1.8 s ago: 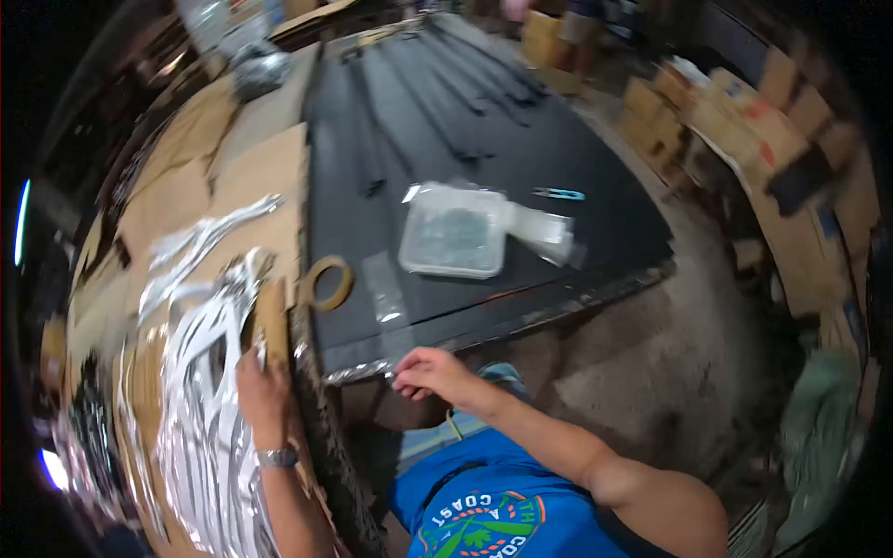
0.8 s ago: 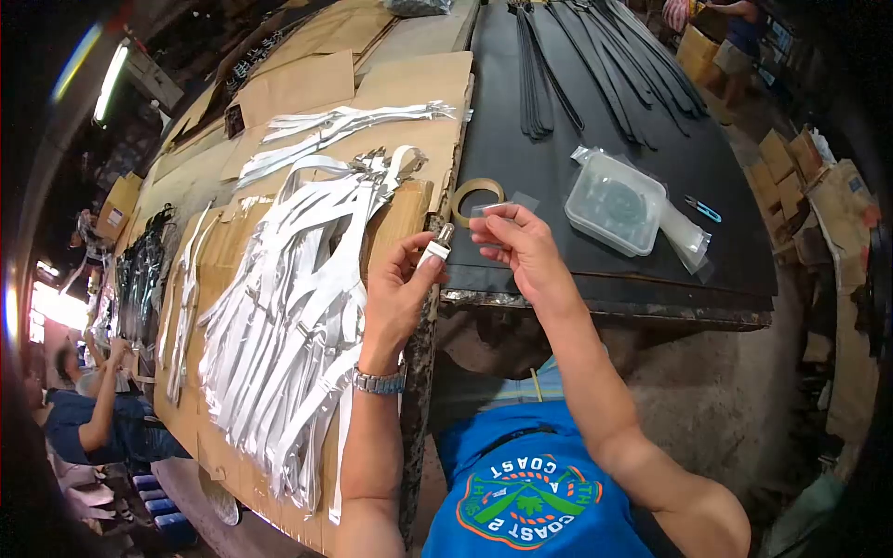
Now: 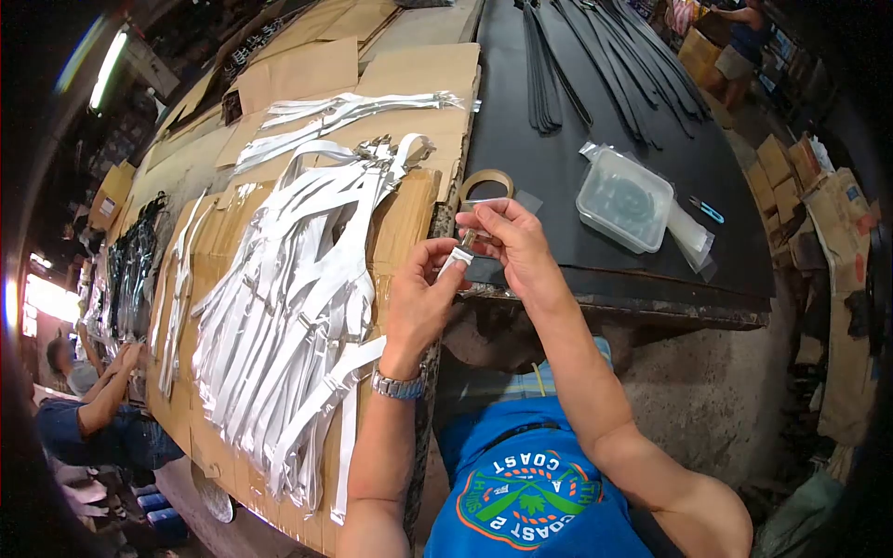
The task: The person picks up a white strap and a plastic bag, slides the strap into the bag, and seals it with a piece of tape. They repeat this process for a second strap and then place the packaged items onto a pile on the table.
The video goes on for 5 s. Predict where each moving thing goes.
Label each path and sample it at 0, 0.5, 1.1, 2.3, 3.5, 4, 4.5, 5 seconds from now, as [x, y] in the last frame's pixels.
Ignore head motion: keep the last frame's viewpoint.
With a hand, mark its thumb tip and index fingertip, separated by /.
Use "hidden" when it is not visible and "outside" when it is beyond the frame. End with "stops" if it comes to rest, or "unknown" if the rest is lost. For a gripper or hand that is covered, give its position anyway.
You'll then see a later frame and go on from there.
white suspender strap with metal clips: [458, 259] [462, 260] [465, 259] [466, 257] [445, 292] [466, 294] [485, 282] [501, 285]
narrow clear plastic bag: [519, 202] [520, 202] [524, 204] [524, 207] [510, 143] [533, 128] [525, 220] [512, 251]
left hand: [464, 264]/[459, 246] [467, 263]/[462, 248] [470, 261]/[465, 244] [472, 262]/[463, 244] [433, 310]/[428, 295] [463, 308]/[466, 306] [485, 283]/[481, 276] [495, 292]/[491, 277]
right hand: [485, 206]/[480, 208] [489, 200]/[484, 206] [490, 205]/[482, 212] [490, 219]/[476, 228] [472, 194]/[463, 197] [490, 186]/[479, 184] [492, 258]/[478, 250] [506, 294]/[494, 283]

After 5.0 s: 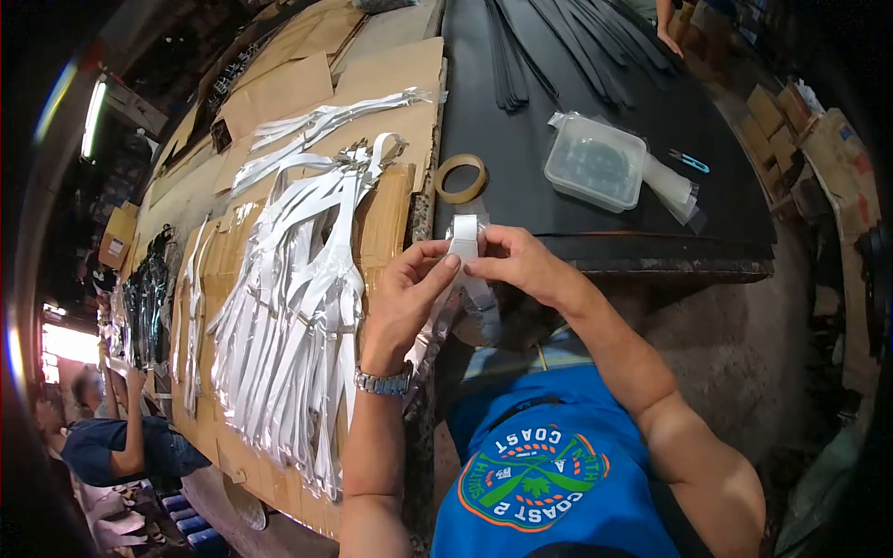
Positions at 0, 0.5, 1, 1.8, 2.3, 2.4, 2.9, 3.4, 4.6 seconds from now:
white suspender strap with metal clips: [463, 257] [475, 261] [484, 252] [525, 273] [563, 270] [562, 272] [522, 255] [508, 264] [512, 261]
narrow clear plastic bag: [469, 223] [479, 219] [490, 214] [546, 167] [595, 156] [595, 158] [522, 193] [496, 220] [502, 217]
left hand: [455, 263]/[454, 251] [472, 271]/[467, 256] [485, 259]/[485, 254] [512, 282]/[516, 286] [543, 277]/[546, 277] [543, 279]/[546, 279] [514, 266]/[518, 270] [501, 270]/[505, 261] [511, 271]/[509, 274]
right hand: [468, 265]/[458, 256] [486, 245]/[483, 247] [490, 246]/[491, 249] [554, 95]/[548, 80] [628, 38]/[612, 41] [628, 33]/[612, 38] [617, 90]/[618, 68] [523, 280]/[519, 274] [660, 208]/[655, 201]

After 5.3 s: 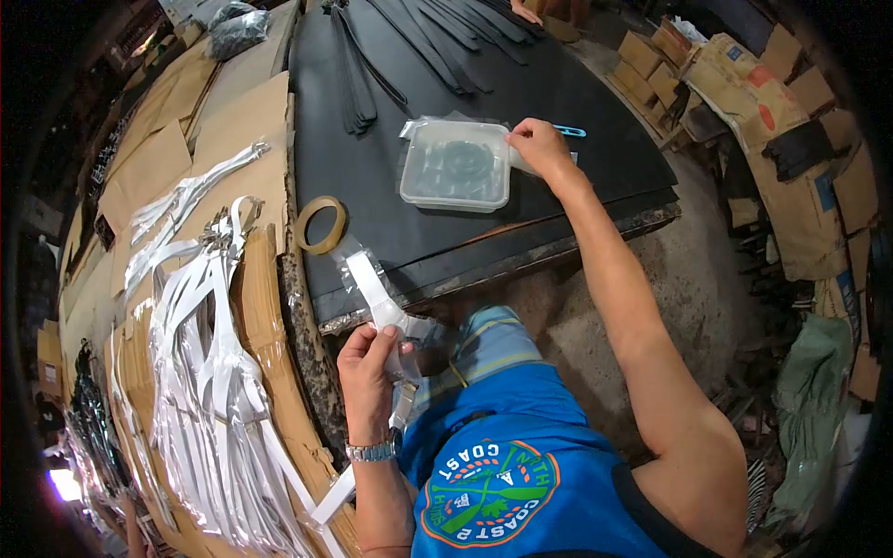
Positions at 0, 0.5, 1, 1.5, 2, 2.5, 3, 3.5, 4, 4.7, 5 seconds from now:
white suspender strap with metal clips: [389, 315] [390, 314] [386, 304] [383, 311] [383, 311] [390, 311] [394, 309] [384, 315] [392, 344] [347, 323] [412, 305]
narrow clear plastic bag: [361, 271] [362, 269] [355, 270] [352, 280] [352, 283] [356, 285] [359, 284] [353, 282] [363, 264] [274, 63] [206, 201]
left hand: [389, 328]/[390, 328] [390, 328]/[392, 329] [386, 315]/[391, 314] [388, 326]/[391, 317] [387, 326]/[389, 316] [394, 332]/[392, 318] [397, 333]/[396, 320] [384, 326]/[394, 330] [392, 350]/[400, 353] [444, 267]/[356, 257] [412, 290]/[405, 260]
right hand: [508, 137]/[515, 138] [513, 130]/[512, 134] [465, 248]/[466, 244] [407, 318]/[404, 314] [401, 319]/[403, 298] [402, 315]/[412, 297] [400, 314]/[411, 293] [408, 314]/[409, 313] [362, 265]/[367, 207] [261, 207]/[161, 218] [282, 206]/[244, 200]

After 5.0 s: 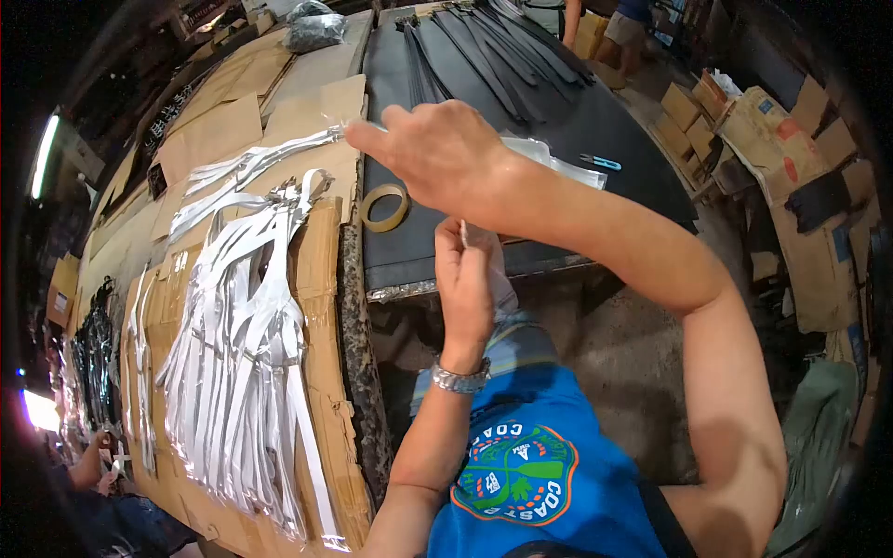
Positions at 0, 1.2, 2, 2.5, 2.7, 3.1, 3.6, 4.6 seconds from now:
white suspender strap with metal clips: [481, 244] [456, 270] [460, 269] [462, 260] [465, 260] [464, 264] [464, 264] [493, 289]
narrow clear plastic bag: [339, 128] [436, 230] [437, 229] [435, 230] [437, 231] [437, 236] [437, 238] [491, 256]
left hand: [481, 235]/[477, 216] [454, 283]/[459, 272] [459, 285]/[464, 276] [463, 275]/[461, 265] [465, 275]/[459, 262] [464, 280]/[459, 264] [463, 282]/[462, 266] [487, 298]/[487, 289]
right hand: [400, 148]/[373, 135] [554, 159]/[553, 172] [558, 166]/[557, 170] [542, 211]/[538, 214] [493, 259]/[493, 254] [483, 263]/[490, 244] [479, 269]/[485, 253] [501, 251]/[492, 280]

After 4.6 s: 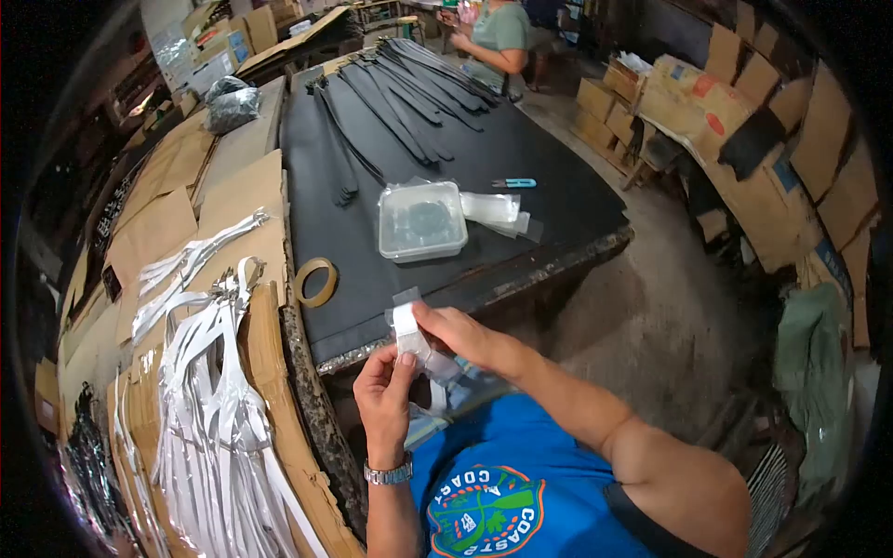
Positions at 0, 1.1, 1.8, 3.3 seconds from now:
white suspender strap with metal clips: [414, 346] [412, 365] [337, 363] [355, 317]
narrow clear plastic bag: [405, 315] [375, 267] [275, 260] [366, 326]
left hand: [409, 357]/[409, 347] [405, 375]/[402, 365] [347, 367]/[344, 354] [349, 330]/[326, 302]
right hand: [412, 309]/[414, 337] [362, 232]/[356, 230] [234, 230]/[237, 226] [390, 334]/[381, 256]

